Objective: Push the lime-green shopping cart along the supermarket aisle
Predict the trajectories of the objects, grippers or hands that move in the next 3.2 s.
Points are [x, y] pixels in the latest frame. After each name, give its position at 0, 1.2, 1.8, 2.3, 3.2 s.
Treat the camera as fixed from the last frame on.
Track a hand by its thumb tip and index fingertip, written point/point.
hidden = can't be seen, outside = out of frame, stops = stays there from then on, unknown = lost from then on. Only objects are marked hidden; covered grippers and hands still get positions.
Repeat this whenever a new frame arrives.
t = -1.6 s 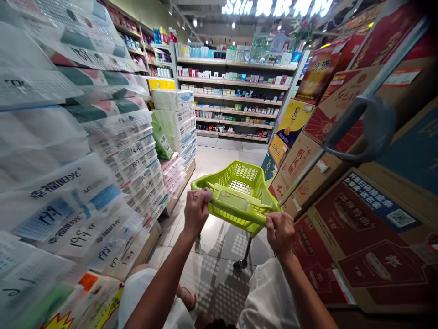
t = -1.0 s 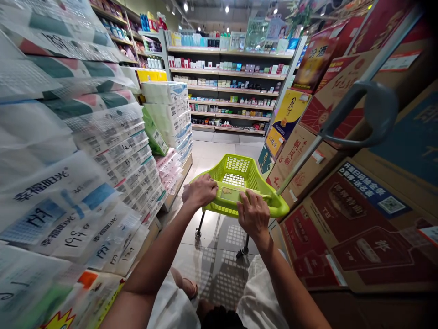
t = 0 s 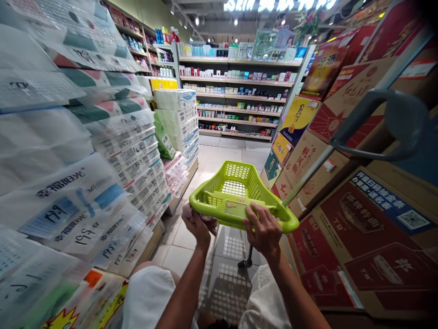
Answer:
small pinkish-gray cloth: hidden [205, 190] [195, 211] [196, 209] [199, 206]
right hand: [246, 218]/[244, 207] [268, 215]/[263, 210] [268, 217]/[264, 213] [266, 216]/[262, 212] [231, 226]/[229, 223]

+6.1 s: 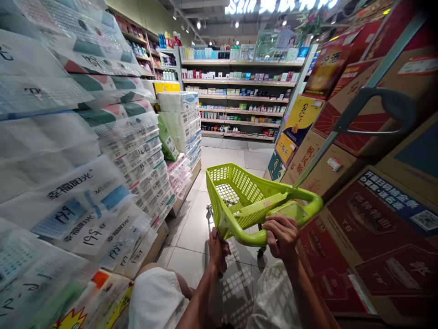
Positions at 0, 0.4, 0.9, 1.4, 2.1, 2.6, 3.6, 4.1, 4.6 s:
small pinkish-gray cloth: [216, 234] [215, 231] [218, 235] [223, 230] [220, 225] [223, 222] [234, 212] [235, 213] [220, 236]
left hand: [219, 228]/[219, 234] [218, 226]/[218, 228] [221, 231]/[219, 231] [225, 229]/[223, 225] [223, 224]/[220, 224] unknown
right hand: [269, 231]/[264, 232] [269, 232]/[264, 232] [276, 235]/[271, 236] [282, 236]/[276, 238] [266, 251]/[261, 246] [276, 244]/[270, 241] [283, 252]/[276, 249] [287, 253]/[280, 240] [301, 257]/[299, 245]

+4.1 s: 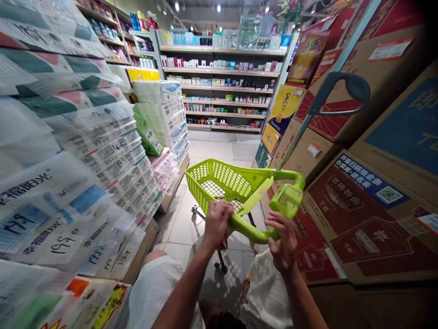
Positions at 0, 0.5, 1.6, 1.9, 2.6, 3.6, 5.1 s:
lime-green shopping cart: [229, 192] [229, 192] [235, 198] [238, 198] [236, 195] stops
small pinkish-gray cloth: [220, 205] [206, 229] [229, 229] [222, 222] [217, 202] hidden [194, 200]
left hand: [228, 206]/[231, 207] [246, 214]/[246, 219] [233, 204]/[234, 207] [226, 200]/[227, 202] [216, 198]/[217, 197] [197, 187]/[199, 186] [194, 179]/[195, 179]
right hand: [269, 238]/[262, 227] [282, 240]/[280, 229] [268, 225]/[265, 222] [252, 217]/[253, 211] [235, 212]/[233, 208] [217, 207]/[216, 202] [220, 203]/[219, 204]

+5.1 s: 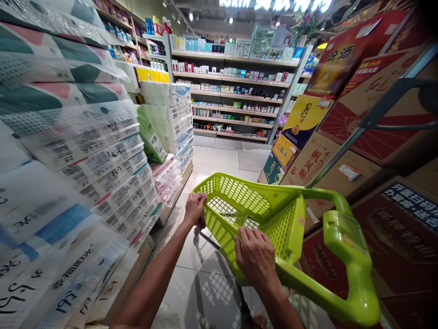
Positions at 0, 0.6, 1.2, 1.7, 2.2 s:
lime-green shopping cart: [253, 218] [259, 220] [266, 223] [267, 223] [263, 219]
small pinkish-gray cloth: [201, 220] [233, 240] [251, 260] [255, 247] [248, 236]
left hand: [202, 194]/[204, 194] [234, 218]/[235, 218] [258, 260]/[247, 244] [255, 260]/[254, 249] [244, 241]/[250, 235]
right hand: [238, 235]/[237, 234] [285, 260]/[277, 250] [325, 284]/[314, 272] [319, 280]/[311, 267] [314, 273]/[307, 263]

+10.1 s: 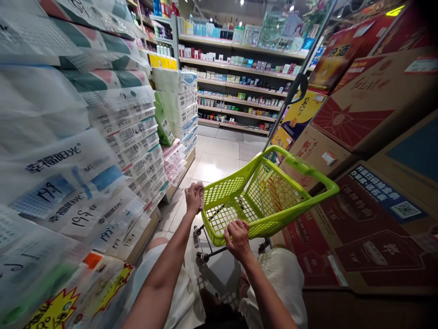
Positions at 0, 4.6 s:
lime-green shopping cart: [253, 197] [262, 204]
small pinkish-gray cloth: [200, 193] [222, 247]
left hand: [198, 190]/[198, 187] [215, 232]/[216, 235]
right hand: [227, 228]/[227, 235] [246, 229]/[241, 231]

